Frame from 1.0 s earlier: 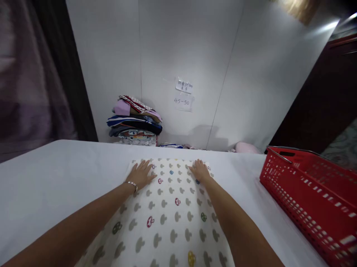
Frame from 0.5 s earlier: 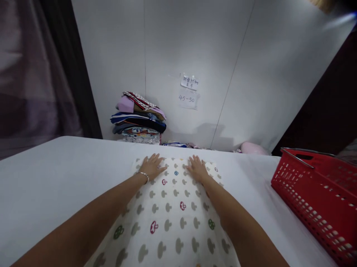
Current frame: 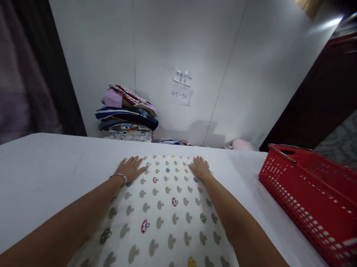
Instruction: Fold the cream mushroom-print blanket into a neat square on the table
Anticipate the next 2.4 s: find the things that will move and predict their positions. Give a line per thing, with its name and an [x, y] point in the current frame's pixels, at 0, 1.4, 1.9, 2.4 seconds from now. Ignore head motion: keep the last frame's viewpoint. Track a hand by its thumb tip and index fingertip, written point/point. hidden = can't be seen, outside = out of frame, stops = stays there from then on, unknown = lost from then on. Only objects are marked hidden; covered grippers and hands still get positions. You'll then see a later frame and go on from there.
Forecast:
cream mushroom-print blanket: [162, 209] hidden hidden [171, 233]

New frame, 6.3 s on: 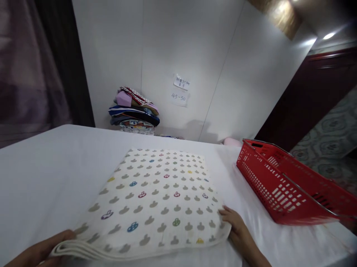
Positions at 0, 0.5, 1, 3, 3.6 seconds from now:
cream mushroom-print blanket: [162, 191] [162, 191] [162, 195] [164, 183] [163, 183]
right hand: [226, 226]/[221, 219] [230, 240]/[221, 231] [230, 247]/[216, 236] [201, 155]/[203, 155] [201, 156]/[202, 153]

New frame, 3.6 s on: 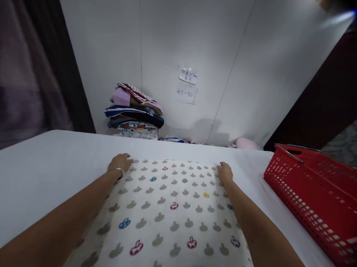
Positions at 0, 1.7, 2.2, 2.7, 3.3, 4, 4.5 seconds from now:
cream mushroom-print blanket: [170, 208] [167, 237] [167, 240] [168, 255] [168, 255] [168, 245] [167, 254]
right hand: [218, 167]/[219, 163] outside outside outside outside outside outside

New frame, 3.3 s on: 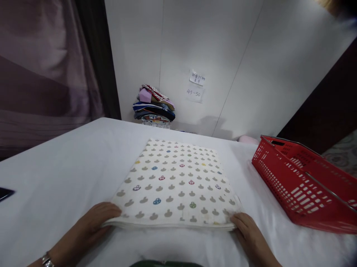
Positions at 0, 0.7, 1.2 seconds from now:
right hand: [237, 226]/[231, 218] [235, 225]/[226, 217] [201, 222]/[196, 218]

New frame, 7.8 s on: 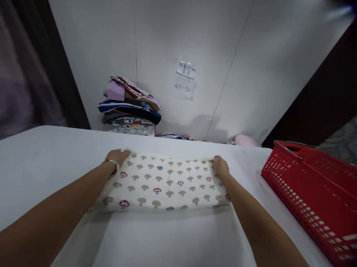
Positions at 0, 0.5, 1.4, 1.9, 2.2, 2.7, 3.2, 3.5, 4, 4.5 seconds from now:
cream mushroom-print blanket: [166, 182] [167, 183] [175, 263] outside outside [173, 266] [172, 260] [176, 252] [176, 249] [176, 245]
right hand: [214, 163]/[213, 159] [212, 163]/[212, 162] [247, 204]/[248, 204] [199, 206]/[192, 203] [194, 201]/[188, 199] [192, 195]/[188, 195] [190, 196]/[185, 194] [185, 201]/[181, 191] [224, 192]/[220, 181] [228, 180]/[225, 179]

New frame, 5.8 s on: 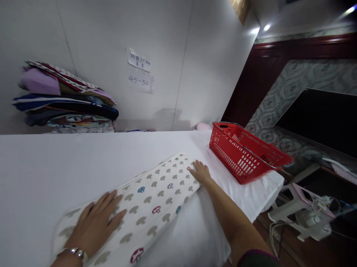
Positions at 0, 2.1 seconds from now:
cream mushroom-print blanket: [148, 200] [162, 208]
left hand: [120, 214]/[120, 198] [101, 231]/[100, 219]
right hand: [189, 169]/[193, 163] [166, 228]/[167, 209]

